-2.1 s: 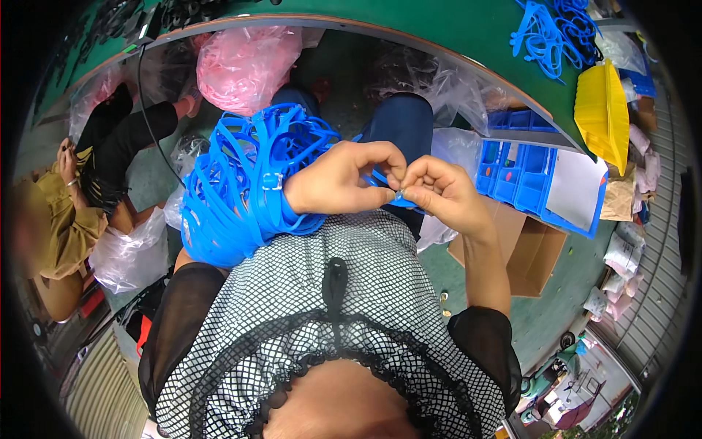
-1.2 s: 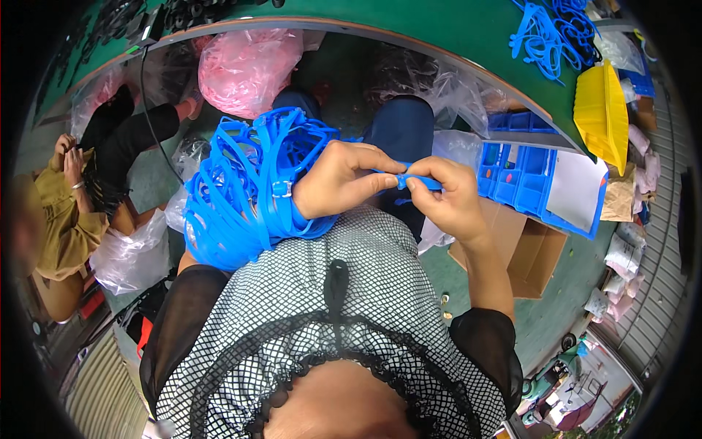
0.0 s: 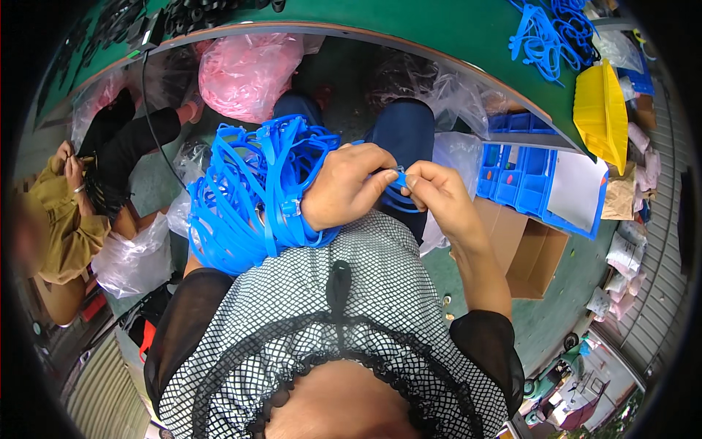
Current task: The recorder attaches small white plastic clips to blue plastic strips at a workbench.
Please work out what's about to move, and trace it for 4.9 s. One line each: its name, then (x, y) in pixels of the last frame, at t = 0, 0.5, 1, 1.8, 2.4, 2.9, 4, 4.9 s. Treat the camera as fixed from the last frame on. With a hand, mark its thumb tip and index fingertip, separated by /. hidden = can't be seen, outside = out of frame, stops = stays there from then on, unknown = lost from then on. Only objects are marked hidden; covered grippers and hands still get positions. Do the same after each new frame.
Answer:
blue plastic strap assembly: (399, 189) (405, 187) (388, 183) (563, 131) (519, 192) (410, 138) (408, 157) (385, 149)
bundle of blue straps: (254, 193) (254, 190) (249, 186) (266, 179) (266, 161) (250, 177) (257, 184) (253, 188)
small clear plastic clip: (400, 171) (405, 185) (390, 179) hidden hidden hidden hidden hidden
left hand: (393, 180)/(393, 173) (394, 191)/(395, 189) (383, 169)/(390, 181) (399, 149)/(420, 173) (354, 64)/(375, 53) (361, 78)/(386, 99) (389, 133)/(401, 122) (372, 117)/(381, 115)
right hand: (408, 182)/(405, 191) (413, 182)/(413, 190) (402, 181)/(407, 169) (663, 150)/(640, 111) (648, 290)/(645, 278) (433, 192)/(430, 169) (409, 171)/(423, 133) (383, 159)/(394, 110)

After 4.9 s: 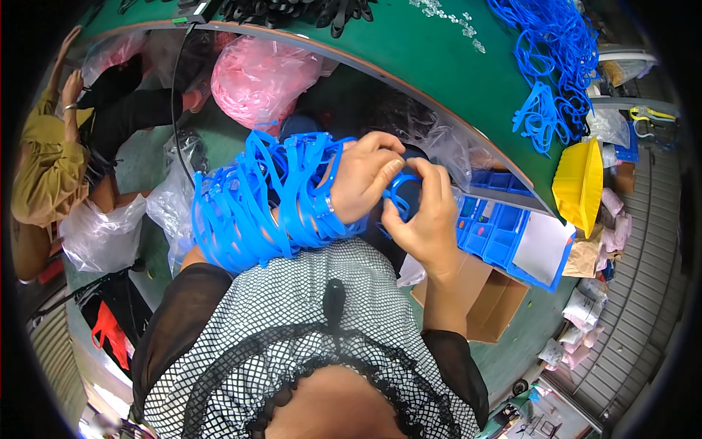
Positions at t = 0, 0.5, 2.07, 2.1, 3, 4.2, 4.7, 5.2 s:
blue plastic strap assembly: (399, 193) (422, 207) (428, 185) (428, 180) (436, 181) (439, 214) (434, 212) (424, 229)
bundle of blue straps: (270, 200) (260, 193) (286, 171) (286, 168) (311, 116) (306, 191) (296, 194) (290, 193)
small clear plastic clip: hidden hidden hidden hidden hidden (446, 222) (433, 226) (423, 230)
left hand: (396, 163)/(401, 162) (402, 169)/(411, 185) (422, 142)/(418, 144) (422, 129)/(419, 129) (420, 45)/(422, 41) (439, 219)/(447, 213) (409, 234)/(432, 235) (421, 235)/(421, 224)
right hand: (394, 200)/(416, 162) (441, 223)/(448, 184) (454, 213)/(455, 213) (456, 214)/(458, 213) (457, 216)/(459, 213) (446, 233)/(451, 230) (438, 235)/(437, 233) (434, 233)/(434, 233)

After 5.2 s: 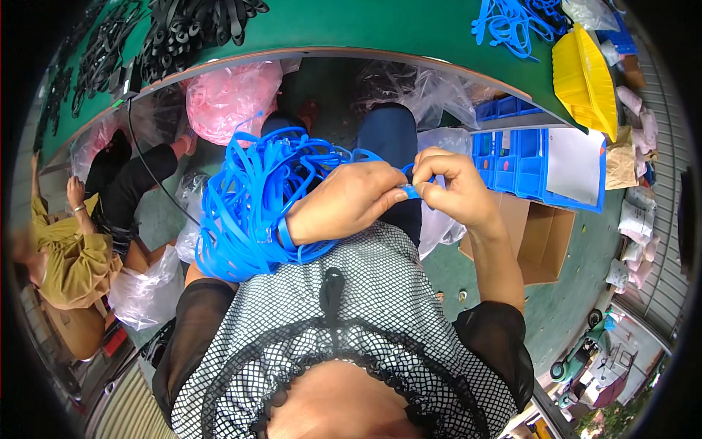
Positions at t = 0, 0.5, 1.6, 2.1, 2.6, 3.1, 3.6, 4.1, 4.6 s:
blue plastic strap assembly: (408, 189) (396, 197) (395, 166) (385, 161) (394, 189) (359, 126) (291, 102) hidden hidden
bundle of blue straps: (252, 204) (254, 203) (248, 207) (246, 204) (247, 208) (236, 204) (243, 189) (242, 196) (239, 198)
small clear plastic clip: (407, 190) (404, 206) (397, 176) (385, 210) (395, 191) (358, 97) hidden hidden hidden
left hand: (404, 197)/(402, 184) (392, 205)/(407, 225) (386, 180)/(386, 175) (383, 198)/(387, 211) (380, 192)/(387, 181) (352, 122)/(372, 112) (375, 127)/(402, 139) (396, 217)/(414, 211) (387, 208)/(403, 203)
right hand: (422, 189)/(422, 189) (412, 199)/(413, 195) (403, 184)/(406, 172) (400, 219)/(394, 205) (403, 194)/(396, 181) (374, 162)/(380, 130) (268, 163)/(258, 143) outside outside

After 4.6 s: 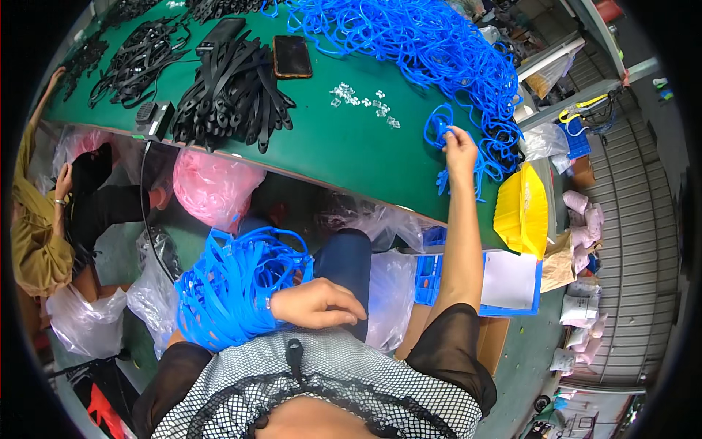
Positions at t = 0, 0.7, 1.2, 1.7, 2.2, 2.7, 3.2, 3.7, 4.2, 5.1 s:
bundle of blue straps: (236, 288) (239, 294) (240, 281) (257, 254) (256, 233) (252, 229) (245, 227) (234, 220) (238, 224) (249, 235)
thin blue looped strap: (440, 125) (457, 131) (440, 139) (444, 149) (445, 123) (502, 113) hidden hidden hidden hidden
tangled pile of blue straps: (433, 46) (433, 46) (433, 46) (433, 46) (433, 46) (433, 46) (433, 46) (378, 23) (382, 27) (402, 44)
left hand: (352, 319)/(363, 317) (354, 322)/(365, 320) (351, 233)/(361, 219) (350, 170)/(359, 160) (337, 153)/(343, 145) (341, 155)/(344, 150) (344, 162)/(346, 155) (346, 172)/(349, 161) (345, 167)/(347, 157) (337, 159)/(341, 155)
right hand: (447, 133)/(445, 128) (498, 143)/(493, 137) (485, 160)/(482, 154) (449, 156)/(457, 149) (429, 133)/(431, 118) (502, 115)/(510, 110) (495, 105)/(508, 106) (353, 17)/outside (398, 63)/(385, 41) (459, 47)/(462, 38)

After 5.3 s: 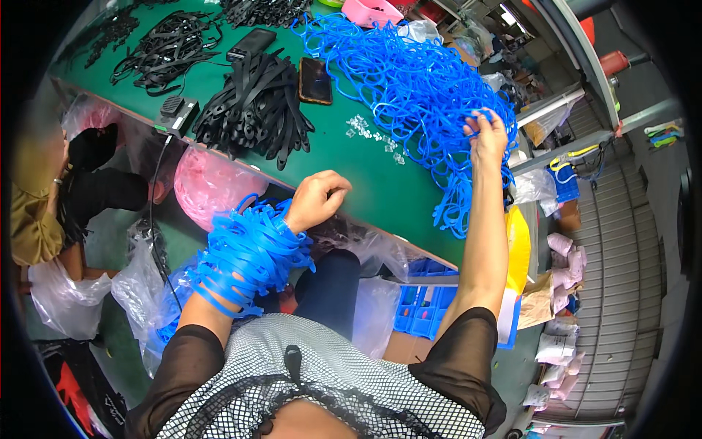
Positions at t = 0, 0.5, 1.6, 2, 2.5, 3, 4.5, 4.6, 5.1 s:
bundle of blue straps: (250, 252) (250, 270) (236, 298) (240, 305) (254, 302) (249, 303) (240, 308) (240, 308) (236, 305)
thin blue strap with buckle: (474, 119) (405, 174) (349, 213) (351, 281) (353, 313) (350, 318) (334, 329) (334, 329) (329, 326)
thin blue curved strap: hidden (382, 174) (396, 180) stops
left hand: (342, 192)/(348, 187) (344, 189)/(348, 174) (327, 241)/(327, 228) (346, 281)/(356, 267) (348, 303)/(352, 301) (347, 307)/(351, 308) (352, 296)/(359, 292) stops
right hand: (484, 112)/(487, 106) (440, 170)/(438, 162) (346, 249)/(339, 244) (350, 290)/(350, 286) (434, 245)/(435, 244) (496, 202)/(497, 199) (367, 295)/(377, 271) (364, 295)/(379, 274) (350, 312)/(345, 308)

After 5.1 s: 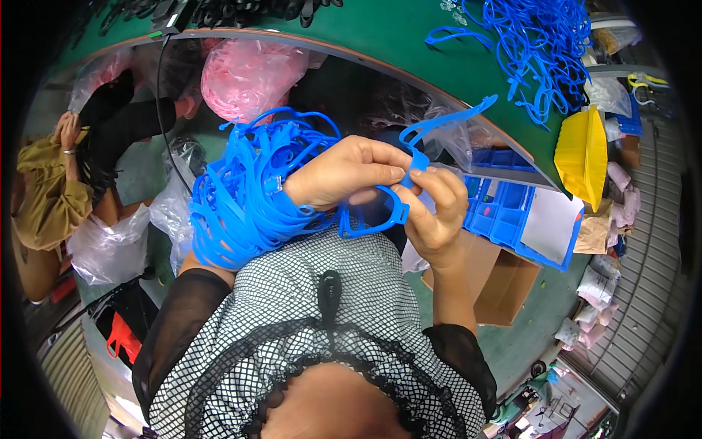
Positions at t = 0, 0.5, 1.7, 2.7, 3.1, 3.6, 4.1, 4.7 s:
bundle of blue straps: (250, 192) (257, 191) (258, 186) (248, 194) (225, 184) (241, 182) (240, 198) (246, 196)
thin blue strap with buckle: (375, 213) (375, 230) (348, 206) (350, 195) (291, 123) (297, 111) (370, 169) (377, 213)
flat blue slotted strap: (421, 151) (474, 176) (481, 187) (403, 81) (367, 128) (419, 148) (434, 191) (396, 203)
left hand: (402, 170)/(417, 173) (414, 197)/(436, 159) (380, 178)/(386, 181) (393, 146)/(398, 145) (267, 92)/(265, 103) (300, 89)/(305, 49) (366, 152)/(375, 155) (385, 190)/(394, 198)
right hand: (406, 194)/(398, 188) (466, 177)/(476, 164) (578, 209)/(574, 192) (370, 165)/(371, 143) (476, 214)/(482, 199) (549, 254)/(541, 251) (507, 232)/(501, 218) (411, 200)/(397, 205)

